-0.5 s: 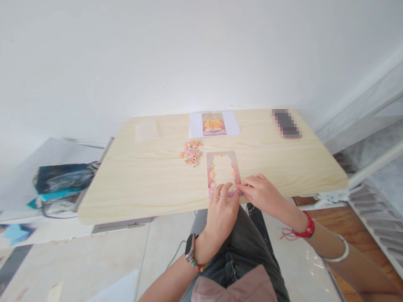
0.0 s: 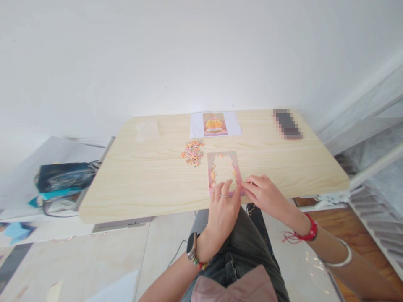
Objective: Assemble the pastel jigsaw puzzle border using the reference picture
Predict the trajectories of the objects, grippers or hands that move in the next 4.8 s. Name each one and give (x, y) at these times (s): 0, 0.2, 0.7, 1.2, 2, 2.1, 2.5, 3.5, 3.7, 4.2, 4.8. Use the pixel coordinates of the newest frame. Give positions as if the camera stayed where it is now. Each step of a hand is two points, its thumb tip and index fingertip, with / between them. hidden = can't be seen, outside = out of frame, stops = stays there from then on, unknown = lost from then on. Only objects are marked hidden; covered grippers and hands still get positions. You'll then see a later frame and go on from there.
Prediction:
small pale puzzle piece: hidden hidden hidden hidden hidden hidden hidden hidden hidden (202, 151) (218, 162)
left hand: (236, 197)/(241, 187) (236, 198)/(241, 188) (234, 197)/(238, 186) (213, 193)/(213, 175) (210, 185)/(208, 159) (210, 186)/(210, 161) (209, 183)/(208, 162) (185, 165)/(185, 162) (187, 165)/(186, 163) (189, 164)/(189, 160) (213, 165)/(214, 163)
right hand: (245, 189)/(241, 189) (245, 190)/(241, 190) (243, 195)/(238, 187) (243, 194)/(234, 174) (237, 186)/(228, 158) (237, 186)/(228, 158) (238, 183)/(229, 156) (199, 157)/(201, 156) (199, 157)/(201, 157) (203, 154)/(205, 156) (222, 165)/(219, 164)

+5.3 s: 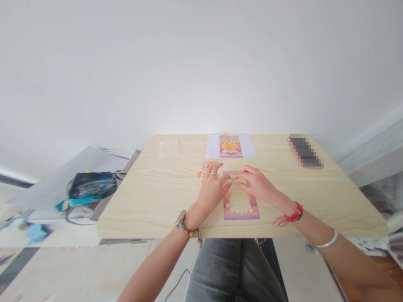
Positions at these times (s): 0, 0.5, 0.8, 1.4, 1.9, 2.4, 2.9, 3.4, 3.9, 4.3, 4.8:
small pale puzzle piece: (234, 179) (236, 177) (238, 179) (242, 191) (241, 192) (236, 186) (233, 177) (231, 177) (230, 177) (231, 177) hidden
left hand: (229, 183)/(230, 180) (231, 180)/(234, 177) (236, 181)/(237, 183) (236, 192)/(236, 197) (236, 194)/(236, 194) (232, 188)/(232, 184) (230, 181)/(231, 176) (225, 182)/(228, 178) (225, 181)/(229, 179) (225, 182)/(228, 178) (204, 184)/(202, 177)
right hand: (238, 183)/(234, 182) (239, 182)/(238, 180) (243, 182)/(243, 181) (247, 193)/(244, 196) (248, 195)/(244, 198) (242, 187)/(238, 184) (238, 180)/(235, 178) (234, 178)/(235, 180) (234, 179)/(236, 182) (236, 178)/(233, 180) (223, 169)/(225, 173)

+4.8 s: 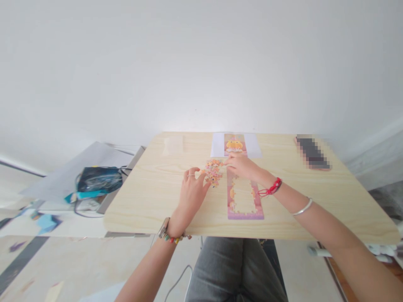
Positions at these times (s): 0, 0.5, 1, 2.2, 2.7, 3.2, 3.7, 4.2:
pile of loose puzzle pieces: (213, 172) (213, 172) (216, 171) (223, 170) (228, 169) (230, 169) (233, 169) (234, 170)
left hand: (208, 182)/(206, 175) (212, 183)/(214, 174) (212, 172)/(213, 163) (214, 179)/(210, 168) (217, 176)/(216, 166) (215, 164)/(216, 158) (221, 165)/(221, 160) (219, 169)/(220, 160)
right hand: (227, 167)/(229, 172) (222, 175)/(221, 177) (226, 163)/(219, 163) (227, 171)/(223, 164) (234, 166)/(235, 167) (235, 164)/(231, 164) (243, 159)/(234, 156) (241, 162)/(235, 159)

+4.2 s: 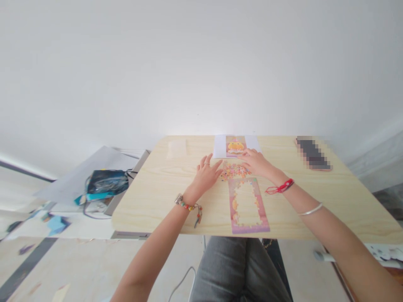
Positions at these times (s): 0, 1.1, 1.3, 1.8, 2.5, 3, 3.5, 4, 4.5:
left hand: (221, 171)/(222, 162) (227, 175)/(229, 169) (227, 176)/(229, 168) (226, 179)/(229, 169) (216, 186)/(215, 175) (225, 175)/(228, 166) (227, 174)/(228, 164) (223, 169)/(225, 163) (222, 173)/(222, 164)
right hand: (243, 163)/(237, 160) (242, 169)/(238, 170) (241, 169)/(239, 171) (235, 169)/(237, 170) (249, 171)/(243, 169) (247, 169)/(238, 168) (241, 169)/(240, 172) (238, 164)/(231, 164) (243, 168)/(238, 170)

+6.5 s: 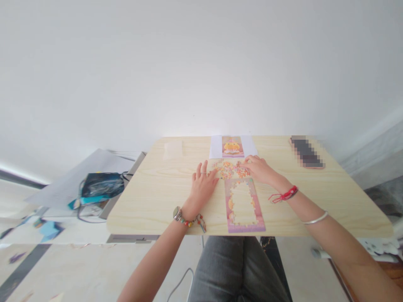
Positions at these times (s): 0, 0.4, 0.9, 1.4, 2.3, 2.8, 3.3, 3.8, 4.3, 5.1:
left hand: (217, 178)/(217, 170) (222, 177)/(224, 169) (228, 179)/(230, 171) (227, 179)/(228, 172) (219, 187)/(225, 179) (218, 187)/(222, 177) stops
right hand: (251, 168)/(243, 171) (248, 168)/(242, 170) (241, 168)/(243, 172) (235, 170)/(236, 172) (231, 173)/(228, 175) (233, 172)/(230, 174) (249, 171)/(243, 169) (253, 171)/(250, 169) (250, 170)/(250, 171) (241, 168)/(244, 171)

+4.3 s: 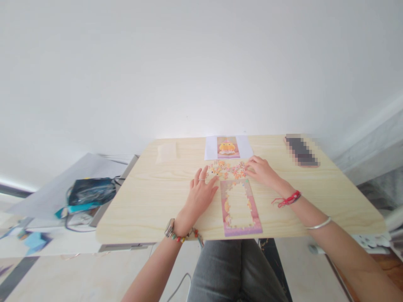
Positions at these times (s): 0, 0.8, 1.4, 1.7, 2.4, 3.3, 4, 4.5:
small pink puzzle piece: hidden (237, 167) (237, 181) (236, 183) (237, 185) (240, 183) (238, 184) hidden
left hand: (214, 187)/(218, 179) (214, 188)/(217, 178) (223, 193)/(228, 184) (227, 196)/(233, 185) (229, 196)/(235, 186) (228, 191)/(233, 185) (208, 190)/(211, 186) (208, 189)/(212, 185)
right hand: (245, 171)/(245, 171) (235, 169)/(239, 172) (239, 185)/(239, 184) (238, 186)/(237, 185) (237, 186)/(238, 191) (243, 182)/(241, 185) (246, 172)/(245, 171) (228, 171)/(230, 171)

